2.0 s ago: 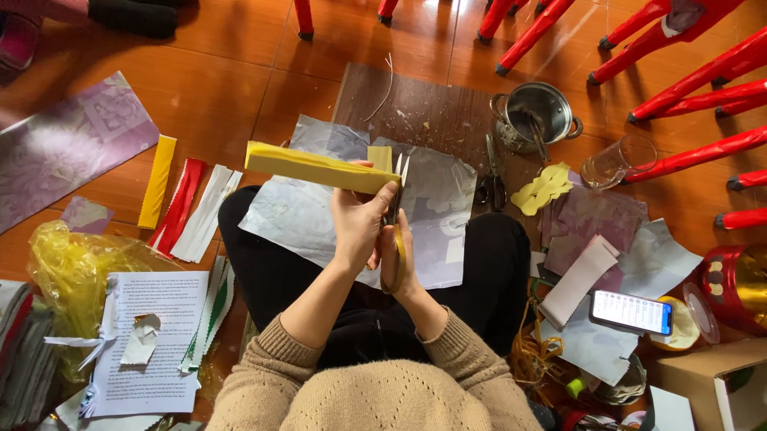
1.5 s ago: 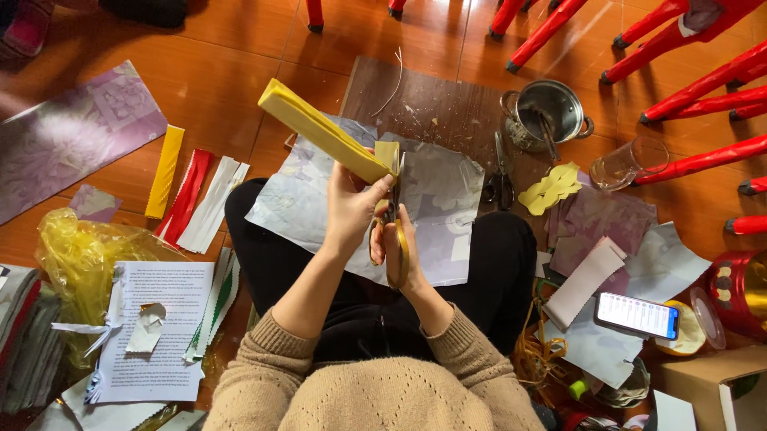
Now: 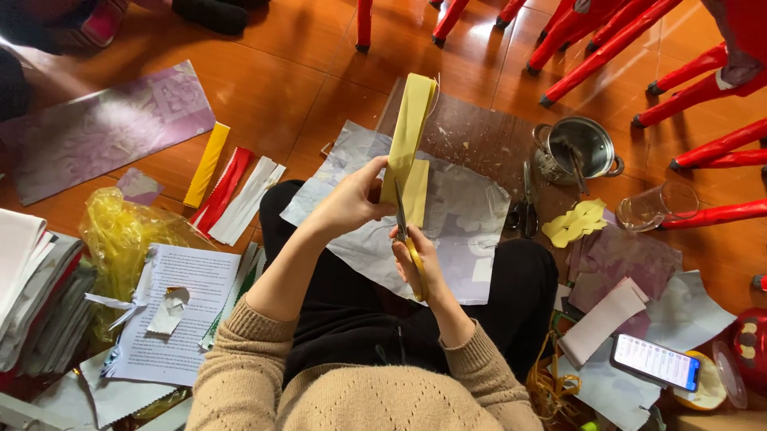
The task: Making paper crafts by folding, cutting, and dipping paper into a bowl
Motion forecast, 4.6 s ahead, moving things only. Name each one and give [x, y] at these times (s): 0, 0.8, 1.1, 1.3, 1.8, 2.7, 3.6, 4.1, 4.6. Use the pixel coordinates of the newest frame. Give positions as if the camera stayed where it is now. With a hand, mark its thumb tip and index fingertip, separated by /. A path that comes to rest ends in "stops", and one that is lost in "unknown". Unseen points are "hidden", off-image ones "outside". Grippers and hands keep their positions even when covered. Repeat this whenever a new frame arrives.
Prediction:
long folded yellow paper strip: [407, 138] [375, 155] [383, 158] [385, 153] [394, 158] [390, 179] [404, 201] stops
left hand: [397, 212]/[402, 166] [404, 178]/[393, 173] [410, 179]/[399, 172] [410, 181]/[398, 169] [412, 189]/[400, 173] [393, 189]/[394, 167] [409, 204]/[408, 181] [408, 187]/[401, 179] [414, 188]/[404, 191]
right hand: [395, 239]/[391, 234] [399, 236]/[383, 231] [397, 234]/[389, 231] [400, 233]/[390, 235] [399, 233]/[390, 232] [388, 237]/[388, 235] [406, 219]/[394, 230] [390, 241]/[391, 227] [393, 238]/[390, 233]

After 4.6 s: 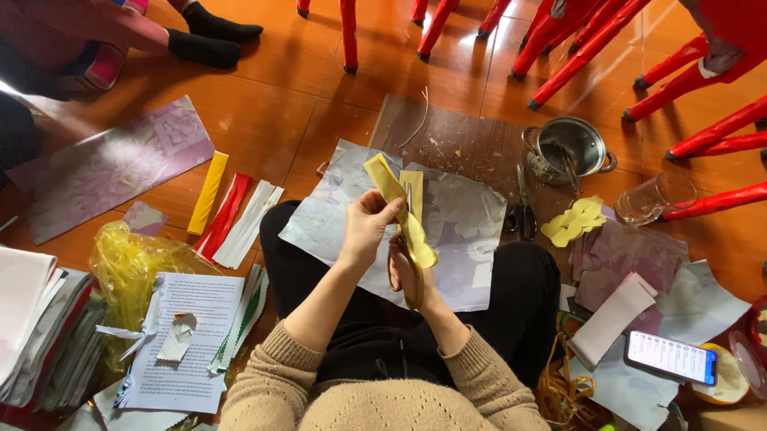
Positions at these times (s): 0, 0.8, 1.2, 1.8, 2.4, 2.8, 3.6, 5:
long folded yellow paper strip: [401, 211] [386, 203] [378, 217] [378, 217] [393, 222] [396, 232] [385, 235] [365, 249]
left hand: [406, 198]/[398, 201] [393, 191]/[388, 193] [384, 212]/[382, 207] [384, 204]/[385, 206] [393, 205]/[387, 204] [393, 199]/[391, 199] [389, 199]/[381, 203] [376, 213]/[374, 210]

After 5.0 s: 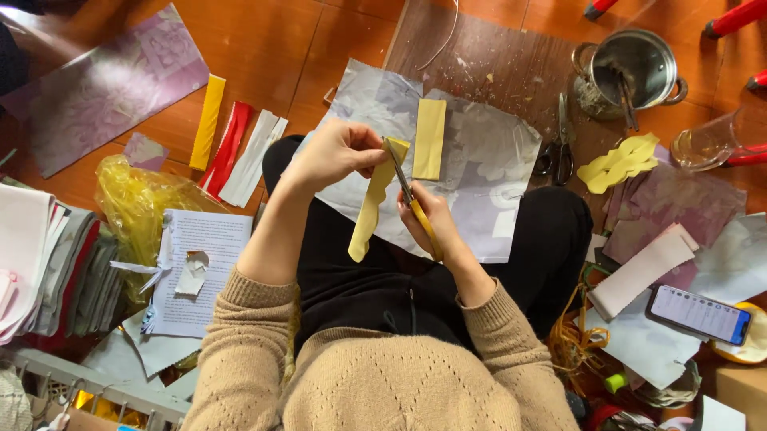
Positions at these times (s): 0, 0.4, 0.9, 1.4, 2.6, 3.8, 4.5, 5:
long folded yellow paper strip: [376, 198] [376, 204] [379, 201] [421, 212] [359, 197] [351, 180] [369, 151] [432, 147]
yellow-handled scissors: [410, 198] [413, 192] [415, 192] [427, 196] [429, 188] [419, 185] [473, 142] [479, 148]
left hand: [389, 157]/[387, 153] [400, 161]/[397, 156] [401, 157]/[397, 154] [425, 149]/[419, 151] [417, 162]/[415, 154] [400, 151]/[401, 152] [401, 110]/[397, 116] [420, 111]/[425, 110]
right hand: [400, 204]/[398, 203] [398, 203]/[400, 193] [405, 206]/[400, 195] [422, 169]/[414, 185] [413, 195]/[414, 184] [404, 199]/[404, 195] [456, 149]/[466, 152] [466, 140]/[465, 146]

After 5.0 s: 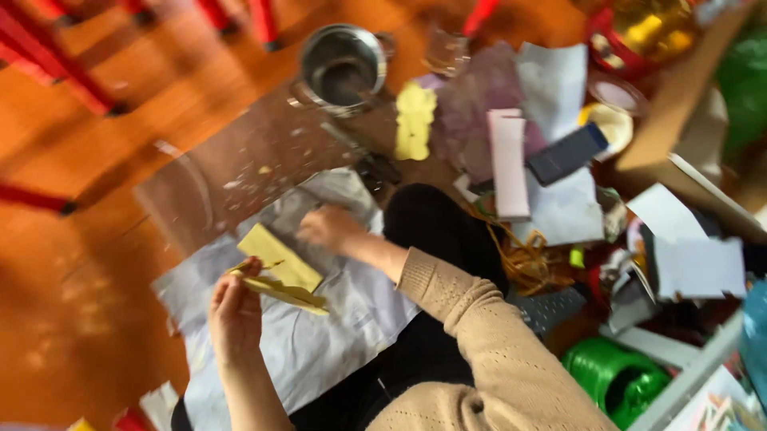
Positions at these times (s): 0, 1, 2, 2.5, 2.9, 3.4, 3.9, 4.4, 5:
long folded yellow paper strip: [279, 290] [302, 313] [291, 313] [286, 313] [281, 313] [273, 334] [281, 363] [250, 299] [219, 277]
yellow-handled scissors: [313, 230] [330, 216] [330, 216] [330, 216] [330, 216] [330, 216] [330, 216] [332, 215] [353, 280]
red and gold round tin bowl: [641, 29] [641, 29] [641, 29] [632, 28] [625, 17] [556, 39] [251, 227] [256, 243] [256, 243]
thin yellow paper offcut: hidden [428, 196] [687, 8] hidden hidden hidden hidden hidden hidden
left hand: [237, 280]/[239, 278] [254, 278]/[262, 275] [279, 297]/[271, 284] unknown
right hand: [299, 236]/[305, 235] [418, 166]/[409, 163] [692, 6]/[685, 8] [599, 80]/[615, 57] [631, 41]/[634, 37] [571, 119]/[581, 110] [308, 257]/[304, 253] [346, 234]/[327, 203] [332, 295]/[334, 280]

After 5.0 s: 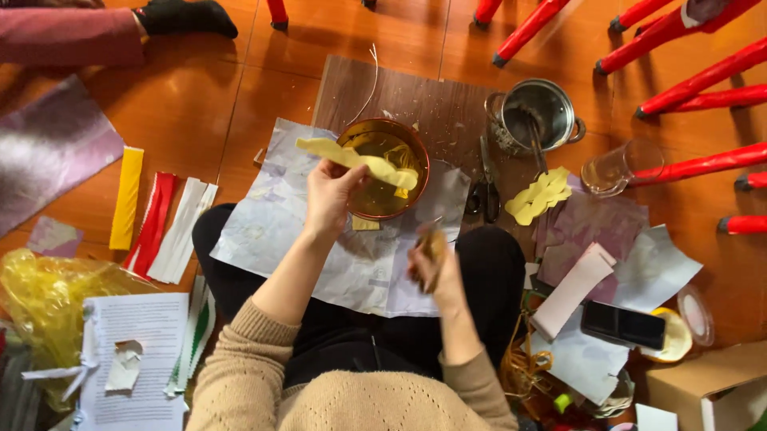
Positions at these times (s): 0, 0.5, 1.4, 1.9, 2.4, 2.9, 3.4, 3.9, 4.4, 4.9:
long folded yellow paper strip: [357, 160] [375, 173] [372, 167] [375, 162] [374, 161] [399, 170] [405, 184] [396, 182] [393, 183] [394, 188]
yellow-handled scissors: [430, 249] [393, 225] [394, 234] [394, 231] [394, 225] stops
left hand: [366, 164]/[352, 157] [383, 177]/[372, 166] [385, 185]/[375, 165] [384, 186]/[373, 155] [374, 148]/[367, 136] [383, 157]/[378, 154] [386, 170]/[382, 171] [383, 174]/[377, 178] [385, 171]/[380, 176] [377, 171]/[371, 172]
right hand: [409, 244]/[416, 237] [379, 237]/[382, 219] [379, 243]/[378, 228] [384, 242]/[381, 235] [383, 233]/[383, 226] [381, 223]/[384, 216] [379, 226]/[381, 215] [381, 228]/[381, 220] stops

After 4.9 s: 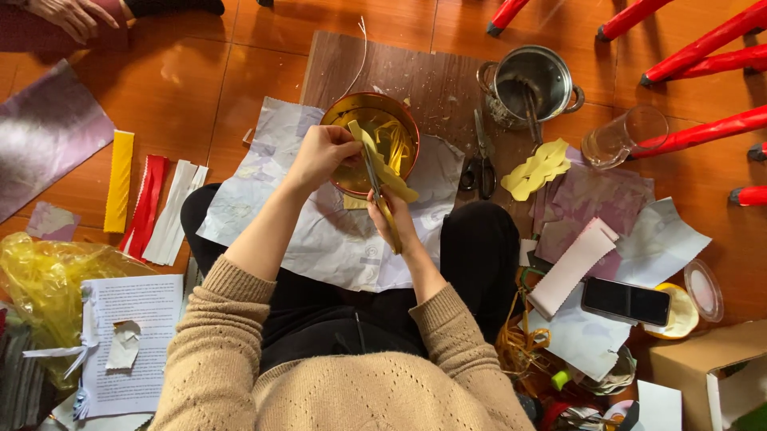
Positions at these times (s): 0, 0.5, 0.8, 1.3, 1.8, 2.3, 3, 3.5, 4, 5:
long folded yellow paper strip: [382, 163] [386, 164] [364, 124] [367, 139] [384, 166] [390, 180] [389, 188] [387, 188] [391, 153] [528, 158]
yellow-handled scissors: [379, 196] [383, 196] [395, 213] [443, 168] [438, 177] stops
left hand: [364, 146]/[358, 147] [366, 144]/[364, 144] [356, 126]/[353, 126] [352, 127]/[352, 122] [378, 149]/[376, 144] [381, 166]/[383, 150] [385, 176]/[390, 141] [380, 160]/[377, 163] [385, 192]/[380, 191] [333, 212]/[325, 194]
right hand: [366, 204]/[366, 197] [374, 201]/[372, 198] [380, 215]/[387, 208] [433, 182]/[447, 172] [379, 175]/[381, 166] [382, 170]/[377, 175] [385, 167]/[385, 163] [395, 163]/[399, 160] [392, 170]/[399, 166] [385, 204]/[389, 175]

